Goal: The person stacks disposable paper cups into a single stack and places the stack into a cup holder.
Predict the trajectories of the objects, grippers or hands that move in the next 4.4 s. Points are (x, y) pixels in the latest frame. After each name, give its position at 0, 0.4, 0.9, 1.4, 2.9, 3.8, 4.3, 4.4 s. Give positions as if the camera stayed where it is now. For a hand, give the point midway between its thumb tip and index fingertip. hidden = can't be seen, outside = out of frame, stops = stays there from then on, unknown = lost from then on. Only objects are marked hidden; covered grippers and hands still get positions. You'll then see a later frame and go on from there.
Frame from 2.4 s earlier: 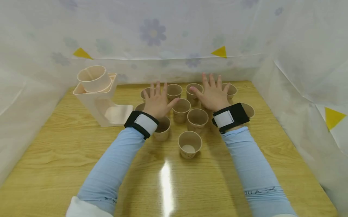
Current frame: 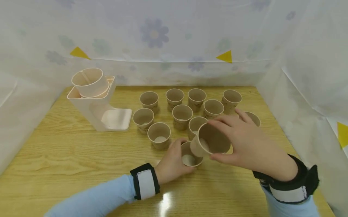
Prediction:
brown paper cup: (210, 140) (196, 149) (191, 154) (191, 155) hidden hidden hidden hidden
brown paper cup: (252, 121) (252, 121) (252, 121) hidden (194, 147) (188, 153) stops
right hand: (211, 138) (197, 148) (191, 156) (222, 119) (194, 146) (188, 147) (199, 125) (200, 125)

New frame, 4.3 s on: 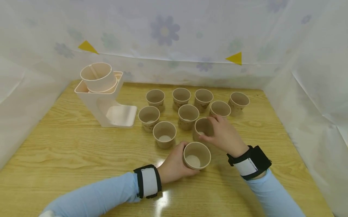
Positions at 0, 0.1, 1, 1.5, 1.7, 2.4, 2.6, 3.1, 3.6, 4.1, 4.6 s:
brown paper cup: (203, 129) (203, 129) (213, 127) (207, 143) (202, 148) (196, 154) (196, 155) (197, 155) (197, 156) (198, 155) hidden
brown paper cup: (220, 110) (220, 110) (220, 110) (220, 110) (220, 110) (220, 110) (220, 110) (218, 111) (218, 112) (222, 113) (204, 146)
right hand: (206, 127) (206, 127) (215, 124) (208, 140) (202, 145) (197, 154) (197, 155) (216, 112) (222, 109) (224, 110) (206, 142)

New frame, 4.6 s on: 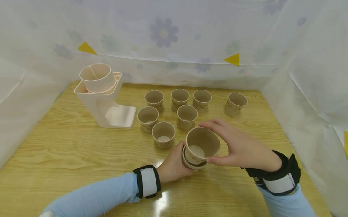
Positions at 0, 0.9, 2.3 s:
brown paper cup: (202, 145) (196, 154) (196, 155)
right hand: (204, 142) (198, 152) (237, 92)

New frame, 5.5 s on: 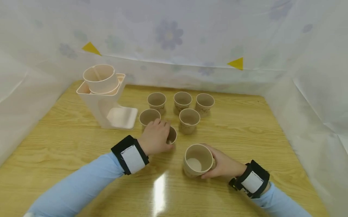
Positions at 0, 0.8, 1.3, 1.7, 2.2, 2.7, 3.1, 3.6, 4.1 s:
brown paper cup: (195, 169) (191, 162) (191, 165) (191, 164) stops
brown paper cup: (198, 159) (194, 152) hidden hidden hidden hidden hidden hidden hidden
brown paper cup: (169, 137) (185, 123) (197, 144) (197, 148) (197, 148) (194, 149) (194, 149) (194, 149) hidden
brown paper cup: (150, 117) (150, 117) (150, 117) (150, 117) (150, 117) (154, 119) (154, 119) (164, 113) (201, 124)
left hand: (173, 134) (192, 121) (203, 144) (203, 149) (200, 144) (158, 115) (156, 115) (166, 110) (199, 124)
right hand: (198, 162) (194, 154) stops

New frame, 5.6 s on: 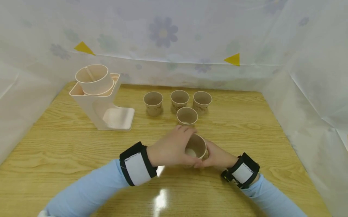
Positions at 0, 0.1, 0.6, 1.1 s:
left hand: (199, 143) (198, 136) (190, 115) (191, 115)
right hand: (192, 154) (192, 154) (194, 150) (197, 147)

